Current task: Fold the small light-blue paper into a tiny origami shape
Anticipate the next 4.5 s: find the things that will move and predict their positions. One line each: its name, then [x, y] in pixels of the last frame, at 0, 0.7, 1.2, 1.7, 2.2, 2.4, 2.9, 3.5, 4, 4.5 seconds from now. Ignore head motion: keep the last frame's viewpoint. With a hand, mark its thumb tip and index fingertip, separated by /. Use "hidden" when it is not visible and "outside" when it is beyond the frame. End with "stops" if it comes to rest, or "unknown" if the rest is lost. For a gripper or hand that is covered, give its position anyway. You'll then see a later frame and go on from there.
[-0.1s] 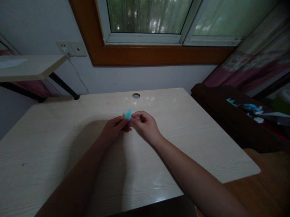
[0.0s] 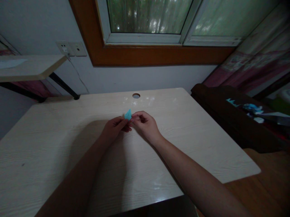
small light-blue folded paper: [128, 115] [129, 116] [129, 118] [129, 118] [131, 122] [132, 122] [131, 121] [127, 119] [128, 121] [130, 119]
left hand: [129, 119]/[130, 124] [131, 122]/[132, 126] [128, 121]/[124, 117] [127, 122]/[126, 118] [130, 125]/[131, 121] [131, 127]/[131, 121] [129, 122]/[129, 122] [125, 118]/[125, 120] [124, 118]/[127, 121] [130, 122]/[129, 123]
right hand: [132, 120]/[133, 117] [132, 120]/[133, 118] [132, 120]/[133, 118] [132, 120]/[133, 115] [133, 118]/[134, 117] [133, 117]/[134, 117] [134, 116]/[133, 118] [131, 120]/[131, 117] [130, 123]/[128, 122] [132, 119]/[132, 119]

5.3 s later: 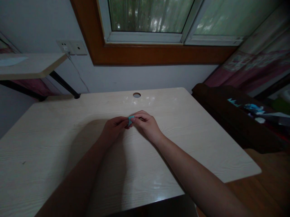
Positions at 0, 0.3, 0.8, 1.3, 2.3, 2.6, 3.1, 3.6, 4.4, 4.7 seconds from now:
left hand: [130, 120]/[131, 123] [123, 116]/[126, 118] [131, 122]/[130, 126] [131, 123]/[130, 126] [130, 122]/[131, 125] [130, 123]/[131, 125] [130, 122]/[131, 126] [131, 124]/[131, 125] [131, 124]/[130, 126] [130, 122]/[128, 124]
right hand: [132, 119]/[131, 120] [132, 118]/[132, 118] [132, 118]/[132, 117] [134, 116]/[135, 113] [135, 116]/[135, 113] [134, 116]/[134, 113] [133, 118]/[133, 115] [131, 119]/[131, 122] stops

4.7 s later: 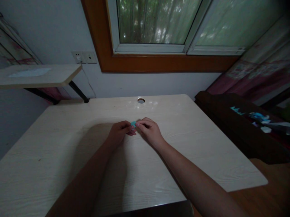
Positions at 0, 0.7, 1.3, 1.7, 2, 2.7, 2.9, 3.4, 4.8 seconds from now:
small light-blue folded paper: [134, 124] [134, 125] [129, 128] [127, 124] [126, 124] [126, 125] [126, 125] [128, 128] [127, 127]
left hand: [135, 127]/[133, 129] [132, 124]/[133, 126] [126, 127]/[126, 130] [127, 127]/[126, 125] [126, 127]/[124, 121] [125, 127]/[126, 123] [126, 128]/[126, 123] [126, 127]/[128, 124] [125, 127]/[125, 124]
right hand: [137, 124]/[135, 125] [137, 124]/[135, 125] [133, 128]/[132, 128] [131, 125]/[130, 125] [131, 125]/[130, 126] [130, 126]/[129, 127] stops

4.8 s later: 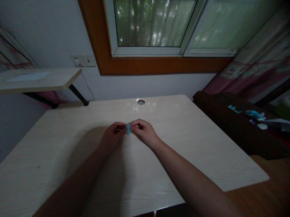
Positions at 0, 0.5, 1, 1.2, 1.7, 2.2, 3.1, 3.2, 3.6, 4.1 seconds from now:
left hand: [126, 129]/[126, 126] [124, 130]/[124, 126] [125, 130]/[122, 125] [126, 131]/[122, 126] [125, 131]/[123, 126] [124, 131]/[122, 123] [124, 130]/[127, 129] [124, 130]/[126, 129] [123, 130]/[124, 129] [128, 133]/[127, 135]

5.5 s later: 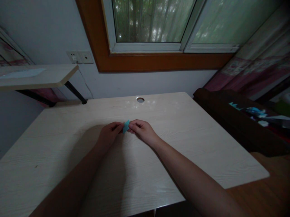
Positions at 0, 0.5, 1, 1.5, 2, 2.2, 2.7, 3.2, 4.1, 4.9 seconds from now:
left hand: [123, 125]/[125, 127] [125, 126]/[126, 127] [124, 125]/[124, 127] [125, 127]/[122, 124] [127, 130]/[126, 127] stops

